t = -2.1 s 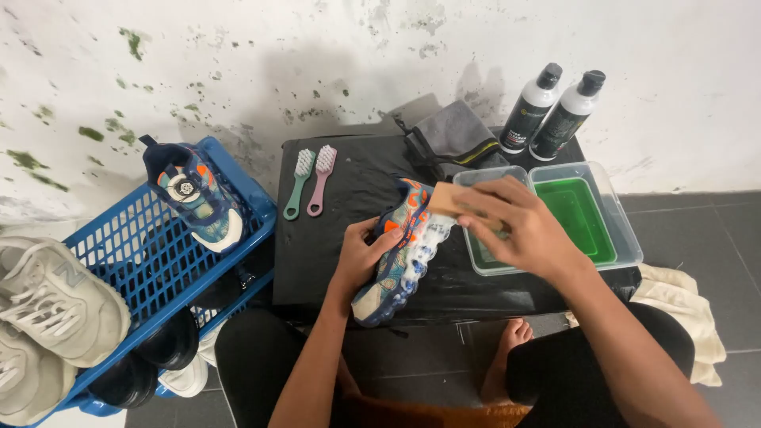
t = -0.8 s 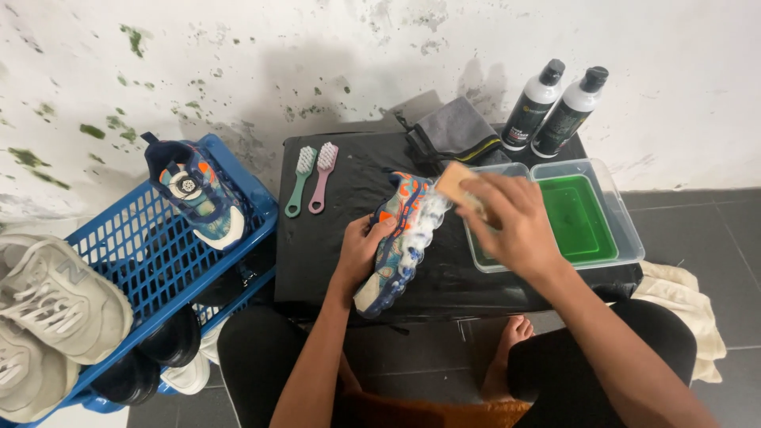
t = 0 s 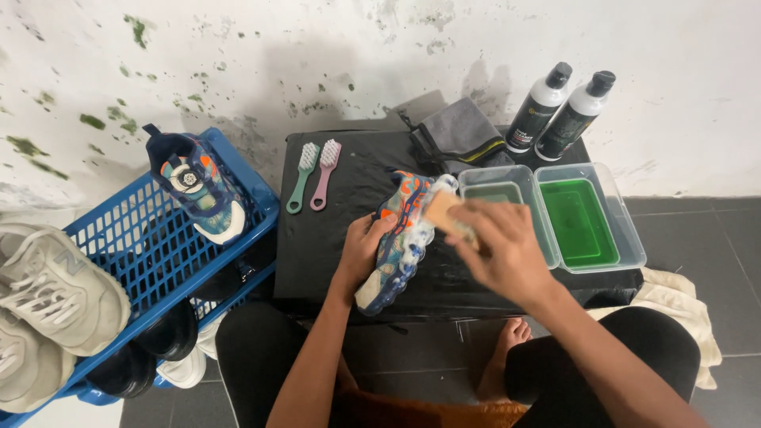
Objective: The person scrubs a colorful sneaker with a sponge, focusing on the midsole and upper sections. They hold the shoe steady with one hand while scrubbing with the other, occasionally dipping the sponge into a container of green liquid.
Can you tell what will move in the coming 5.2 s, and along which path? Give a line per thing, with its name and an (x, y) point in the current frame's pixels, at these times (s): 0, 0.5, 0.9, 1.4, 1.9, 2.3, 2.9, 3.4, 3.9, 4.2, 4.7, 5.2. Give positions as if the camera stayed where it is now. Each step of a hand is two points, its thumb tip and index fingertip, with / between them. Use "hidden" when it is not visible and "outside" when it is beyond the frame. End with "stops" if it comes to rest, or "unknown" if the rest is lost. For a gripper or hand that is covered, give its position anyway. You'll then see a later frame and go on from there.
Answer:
wooden block scrub brush: (453, 219) (461, 207) (470, 195) (464, 202) (451, 219) (434, 243) (434, 245) (435, 243) (456, 213) (458, 209) (451, 223) (445, 233)
right hand: (451, 235)/(453, 215) (457, 225)/(460, 203) (464, 210)/(468, 186) (460, 216)/(463, 196) (448, 233)/(452, 215) (428, 259)/(430, 240) (428, 262)/(426, 240) (433, 260)/(433, 236) (453, 230)/(457, 207) (453, 226)/(456, 205) (447, 239)/(451, 219) (442, 247)/(442, 230)

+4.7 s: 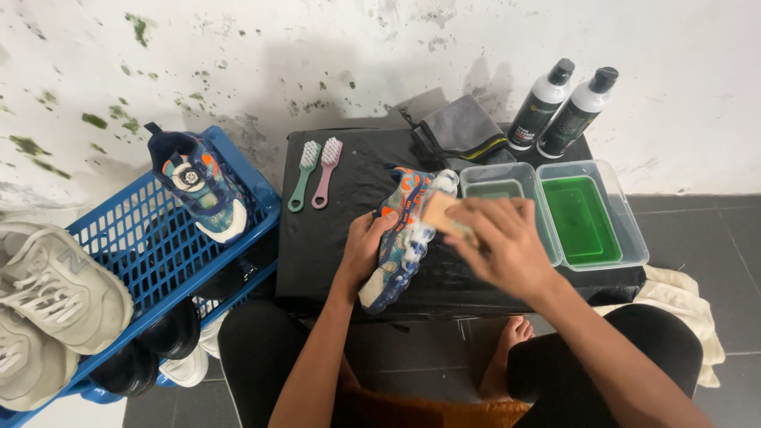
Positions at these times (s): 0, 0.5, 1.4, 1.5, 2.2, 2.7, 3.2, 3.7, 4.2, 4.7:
wooden block scrub brush: (452, 220) (446, 230) (474, 193) (465, 207) (436, 240) (443, 234) (458, 216) (467, 203) (468, 197) (462, 200)
right hand: (449, 236)/(452, 216) (444, 244)/(443, 227) (467, 208)/(471, 186) (456, 223)/(460, 201) (432, 256)/(431, 235) (438, 249)/(437, 230) (449, 228)/(454, 210) (454, 217)/(457, 196) (457, 214)/(464, 191) (450, 215)/(455, 199)

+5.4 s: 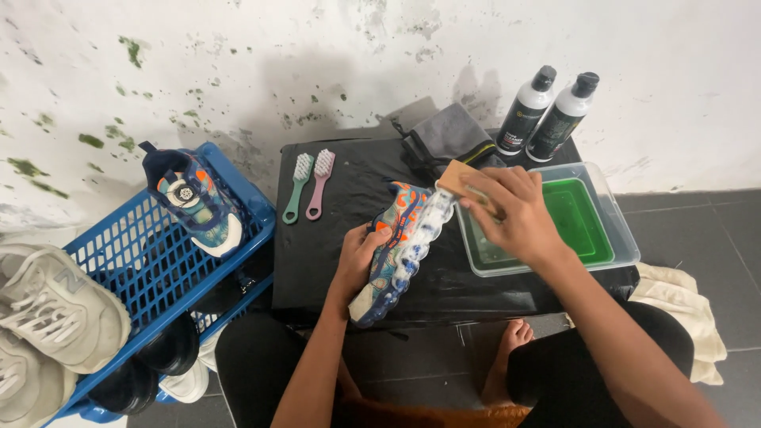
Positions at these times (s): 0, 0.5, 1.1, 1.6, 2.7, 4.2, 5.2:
wooden block scrub brush: (471, 189) (469, 188) (457, 201) (453, 202) (435, 237) (422, 271) (426, 268)
left hand: (394, 231)/(388, 252) (392, 231)/(388, 249) (388, 227)/(384, 248) (388, 221)/(387, 248) stops
right hand: (464, 200)/(462, 179) (461, 202)/(462, 179) (451, 218)/(453, 195) (451, 222)/(452, 198) (430, 255)/(431, 234) (418, 287)/(411, 268) (423, 286)/(416, 268)

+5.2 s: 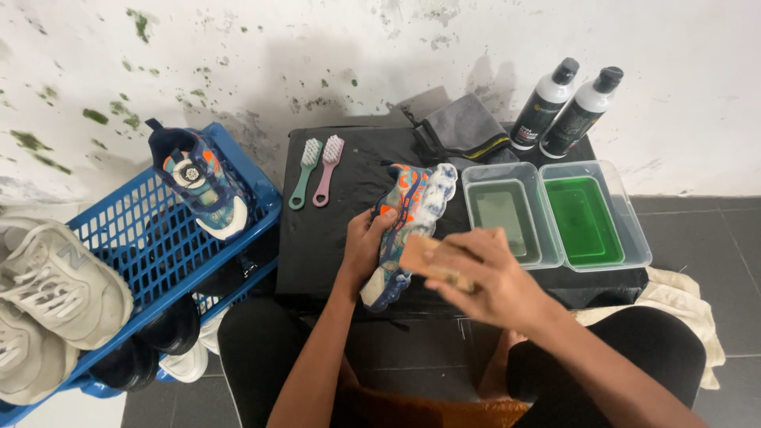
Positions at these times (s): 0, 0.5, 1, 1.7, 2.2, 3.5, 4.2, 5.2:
blue and orange patterned sneaker: (405, 234) (405, 235) (403, 235) (407, 231) (406, 228) (393, 207) stops
wooden block scrub brush: (436, 263) (431, 268) (438, 252) (420, 296) (422, 287) (432, 235) (424, 268) (409, 290)
left hand: (396, 212)/(395, 234) (396, 211)/(395, 233) (397, 214)/(393, 237) (388, 213)/(396, 223) (393, 205)/(392, 230) (396, 195)/(388, 189) (399, 192)/(393, 187) (399, 194)/(395, 189)
right hand: (432, 281)/(426, 262) (423, 287)/(422, 266) (431, 276)/(432, 253) (415, 318)/(405, 293) (419, 307)/(413, 285) (423, 257)/(425, 234) (420, 287)/(413, 269) (405, 301)/(401, 293)

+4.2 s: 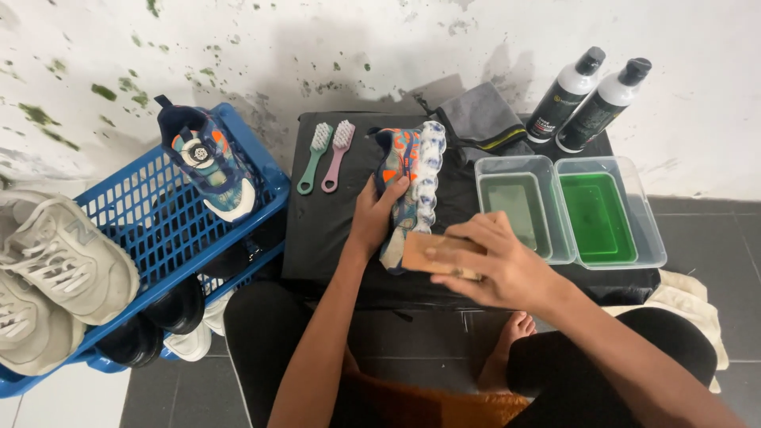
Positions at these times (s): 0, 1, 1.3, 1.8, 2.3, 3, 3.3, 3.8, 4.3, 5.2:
wooden block scrub brush: (441, 257) (425, 278) (443, 254) (438, 261) (434, 274) (428, 287) (437, 270) (451, 246) (450, 243) (458, 223)
right hand: (436, 276)/(430, 257) (420, 289)/(416, 281) (442, 271)/(442, 260) (436, 276)/(436, 269) (435, 287)/(435, 282) (424, 294)/(419, 289) (439, 287)/(441, 274) (448, 265)/(450, 249) (446, 260)/(447, 247) (452, 240)/(451, 220)

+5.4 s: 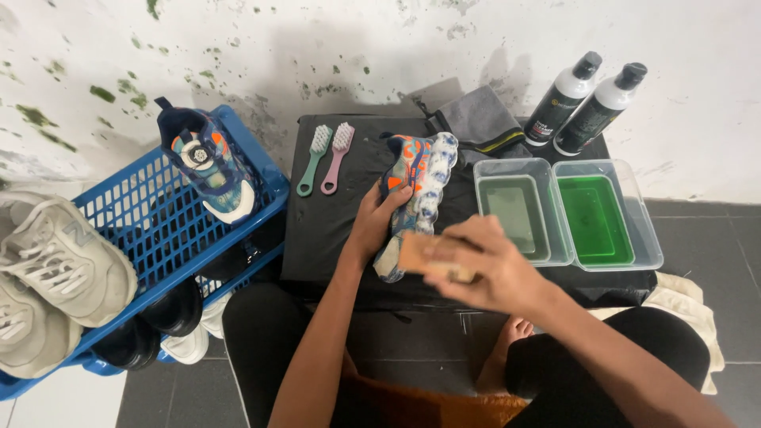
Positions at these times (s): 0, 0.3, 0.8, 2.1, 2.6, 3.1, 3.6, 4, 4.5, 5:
wooden block scrub brush: (436, 257) (450, 225) (444, 232) (435, 261) (433, 265) (443, 242) (447, 232) (460, 209) (458, 206) (461, 201)
left hand: (414, 193)/(410, 186) (414, 193)/(410, 187) (415, 193)/(411, 189) (413, 199)/(414, 189) (413, 198)/(412, 193) (413, 202)/(413, 197) (414, 202)/(412, 200) (415, 204)/(415, 202) stops
right hand: (434, 277)/(428, 256) (442, 246)/(442, 224) (440, 250)/(442, 233) (427, 281)/(427, 263) (427, 287)/(422, 266) (435, 264)/(434, 243) (442, 251)/(442, 231) (453, 225)/(448, 204) (451, 224)/(450, 203) (454, 218)/(450, 196)

